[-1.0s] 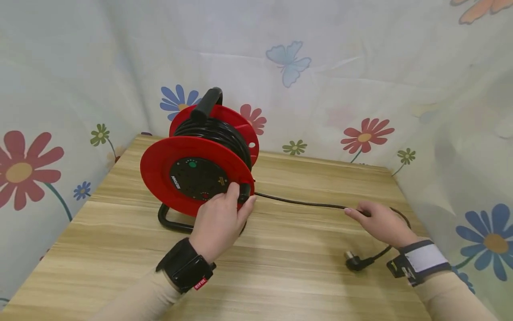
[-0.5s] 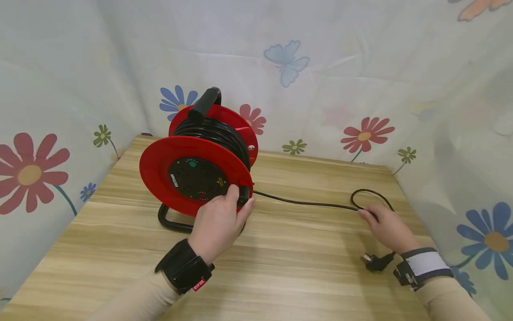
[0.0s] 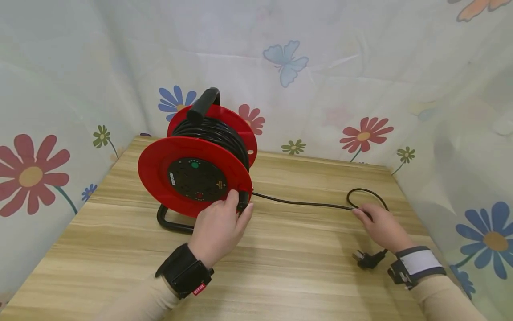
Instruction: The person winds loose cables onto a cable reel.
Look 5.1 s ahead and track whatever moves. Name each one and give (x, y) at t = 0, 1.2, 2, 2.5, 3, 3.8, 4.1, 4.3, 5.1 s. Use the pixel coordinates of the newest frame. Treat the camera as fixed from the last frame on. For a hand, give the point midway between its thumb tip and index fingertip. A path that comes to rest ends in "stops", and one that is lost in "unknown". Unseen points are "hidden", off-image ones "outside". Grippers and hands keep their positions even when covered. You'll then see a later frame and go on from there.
black power cable with plug: (343, 207) (331, 207) (323, 205) (348, 201) (359, 203) (340, 208) (335, 208) (331, 207) (343, 203)
left hand: (250, 206) (244, 218) (235, 223) (231, 224) (229, 223) (208, 222) (198, 222) (190, 221) (188, 219)
right hand: (358, 214) (342, 212) (332, 210) (361, 207) (377, 211) (354, 215) (344, 214) (339, 212) (360, 211)

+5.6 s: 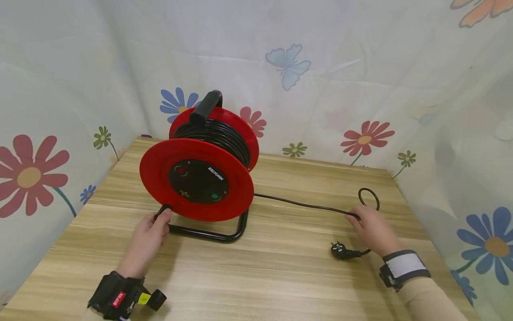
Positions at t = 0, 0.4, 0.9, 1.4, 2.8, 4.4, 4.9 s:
black power cable with plug: (337, 210) (328, 210) (320, 210) (309, 209) (281, 207) hidden (326, 201)
left hand: (177, 214) (162, 204) (157, 195) (154, 183) (175, 161) (188, 158) (190, 157)
right hand: (349, 216) (335, 215) (325, 215) (313, 213) (283, 209) unknown

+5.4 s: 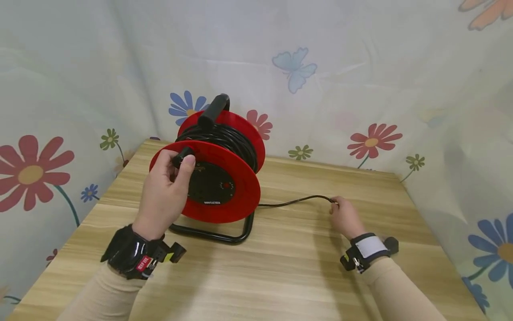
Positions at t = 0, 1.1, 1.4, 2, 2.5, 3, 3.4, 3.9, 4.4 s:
black power cable with plug: (323, 197) (324, 211) (322, 211) (314, 209) (311, 211) (304, 212) (297, 209) (316, 205) (321, 202)
left hand: (196, 161) (213, 166) (225, 171) (245, 184) (249, 191) (254, 202) stops
right hand: (333, 199) (336, 216) (333, 215) (323, 214) (319, 215) (311, 216) (305, 214) (337, 211) (358, 212)

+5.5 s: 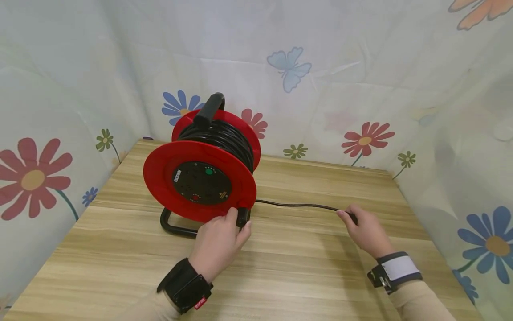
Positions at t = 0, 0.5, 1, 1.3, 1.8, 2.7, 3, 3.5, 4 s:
black power cable with plug: (309, 205) (307, 206) (301, 208) (297, 208) (290, 205) (290, 198) (287, 197) (272, 201) (267, 203)
left hand: (247, 221) (243, 225) (234, 227) (226, 228) (216, 230) (217, 220) (210, 217) (183, 210) (174, 202)
right hand: (342, 214) (335, 213) (325, 214) (318, 214) (308, 212) (306, 205) (300, 203) (280, 204) (272, 207)

